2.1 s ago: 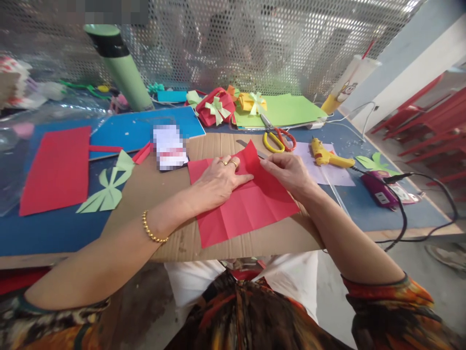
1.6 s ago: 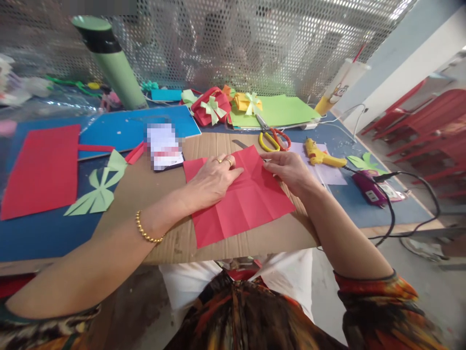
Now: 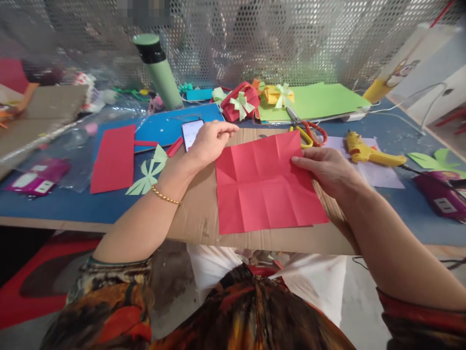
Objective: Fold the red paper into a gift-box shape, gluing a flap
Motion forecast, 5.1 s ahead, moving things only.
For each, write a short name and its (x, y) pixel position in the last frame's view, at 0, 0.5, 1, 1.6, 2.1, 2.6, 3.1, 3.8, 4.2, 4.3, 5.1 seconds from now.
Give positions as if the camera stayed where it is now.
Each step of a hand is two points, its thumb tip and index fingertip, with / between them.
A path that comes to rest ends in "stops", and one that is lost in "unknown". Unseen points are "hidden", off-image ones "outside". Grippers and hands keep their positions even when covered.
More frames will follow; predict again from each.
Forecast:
creased red paper sheet: (264, 181) (267, 181) (273, 157) (273, 158) (273, 155) (269, 145) (264, 146) (263, 150) (264, 153) (266, 153) (269, 155)
left hand: (226, 135)/(239, 131) (239, 149)/(235, 148) (247, 134)/(236, 139) (244, 130)/(238, 140) (251, 135)/(239, 142) (250, 132)/(239, 134) (247, 129)/(240, 128) (245, 131)/(238, 133) (246, 133)/(238, 136) (247, 133)/(239, 137) (251, 141)/(237, 148)
right hand: (285, 161)/(291, 163) (286, 162)/(289, 159) (298, 146)/(301, 146) (302, 139)/(305, 147) (307, 137)/(307, 145) (313, 131)/(308, 149) (302, 141)/(308, 152) (300, 143)/(299, 152) (301, 145)/(298, 154) (300, 145)/(298, 153) (291, 149)/(296, 151)

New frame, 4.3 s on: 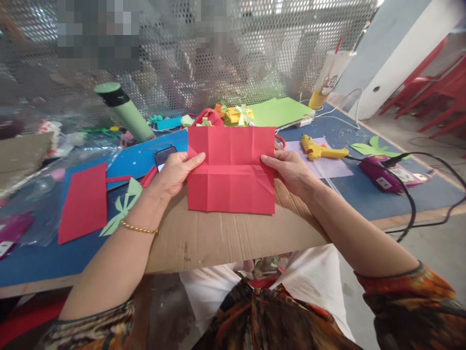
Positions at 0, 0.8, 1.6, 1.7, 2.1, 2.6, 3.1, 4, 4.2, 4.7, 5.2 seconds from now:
creased red paper sheet: (232, 169) (237, 170) (244, 174) (244, 174) (243, 175) (243, 174) (243, 161) (238, 173) (238, 174) (239, 178) (241, 180)
left hand: (211, 156)/(207, 159) (217, 161)/(207, 169) (221, 172)/(214, 168) (220, 172)/(214, 170) (212, 168)/(207, 166) (217, 164)/(217, 160) (221, 165)/(223, 162) (224, 174)/(218, 169) (219, 173)/(216, 172) (214, 170)/(205, 171) (206, 170)/(215, 168)
right hand: (256, 158)/(260, 164) (253, 161)/(259, 162) (260, 163)/(266, 164) (260, 164)/(266, 165) (261, 165)/(267, 167) (261, 162)/(265, 165) (266, 152)/(271, 152) unknown

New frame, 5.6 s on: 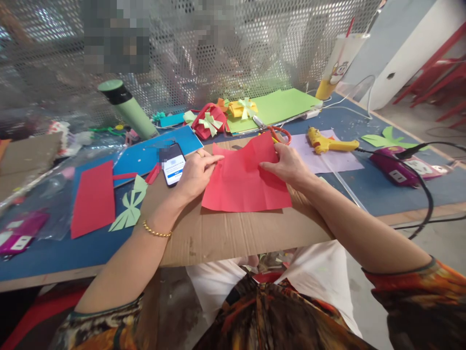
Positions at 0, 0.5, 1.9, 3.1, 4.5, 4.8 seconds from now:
creased red paper sheet: (244, 175) (242, 175) (241, 157) (217, 220) (242, 172) (242, 170)
left hand: (215, 164)/(227, 162) (206, 168)/(218, 166) (207, 155)/(203, 155) (219, 185)/(225, 174) (201, 136)/(208, 153) (218, 166)/(215, 158)
right hand: (261, 164)/(270, 159) (261, 163)/(269, 159) (268, 143)/(268, 147) unknown

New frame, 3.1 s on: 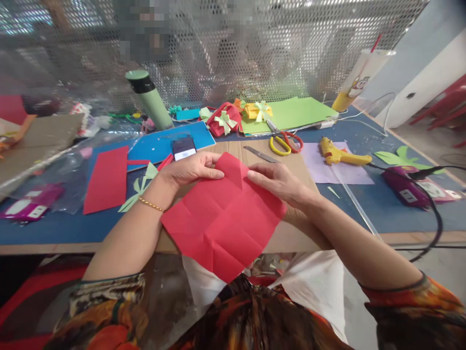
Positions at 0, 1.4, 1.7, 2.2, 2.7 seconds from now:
creased red paper sheet: (224, 214) (253, 172) (252, 170) (253, 159) (236, 144)
left hand: (231, 181)/(236, 172) (219, 132)/(222, 149) (232, 162)/(228, 155) (223, 147)/(220, 147) (216, 150)/(211, 145)

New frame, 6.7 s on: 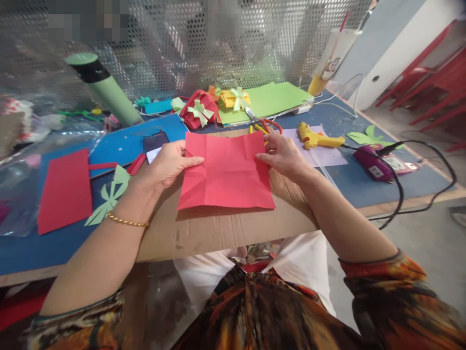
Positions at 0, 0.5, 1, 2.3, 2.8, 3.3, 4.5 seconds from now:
creased red paper sheet: (226, 171) (219, 156) (225, 165) (226, 173) (229, 172) (231, 173) (230, 178)
right hand: (257, 156)/(258, 147) (247, 163)/(248, 150) (253, 160)/(256, 153) unknown

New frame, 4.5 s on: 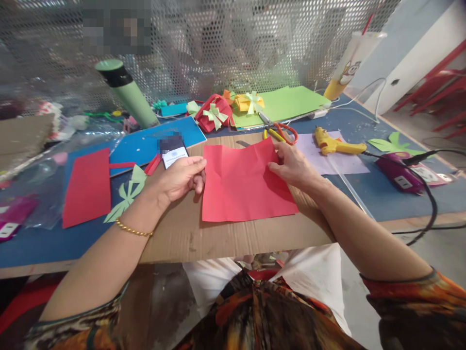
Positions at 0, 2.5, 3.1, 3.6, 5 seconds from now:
creased red paper sheet: (244, 182) (243, 186) (240, 188) (246, 189) (228, 188)
right hand: (270, 166)/(266, 153) (267, 165)/(268, 156) (266, 171)/(268, 156) (269, 165)/(271, 145) (261, 172)/(253, 177)

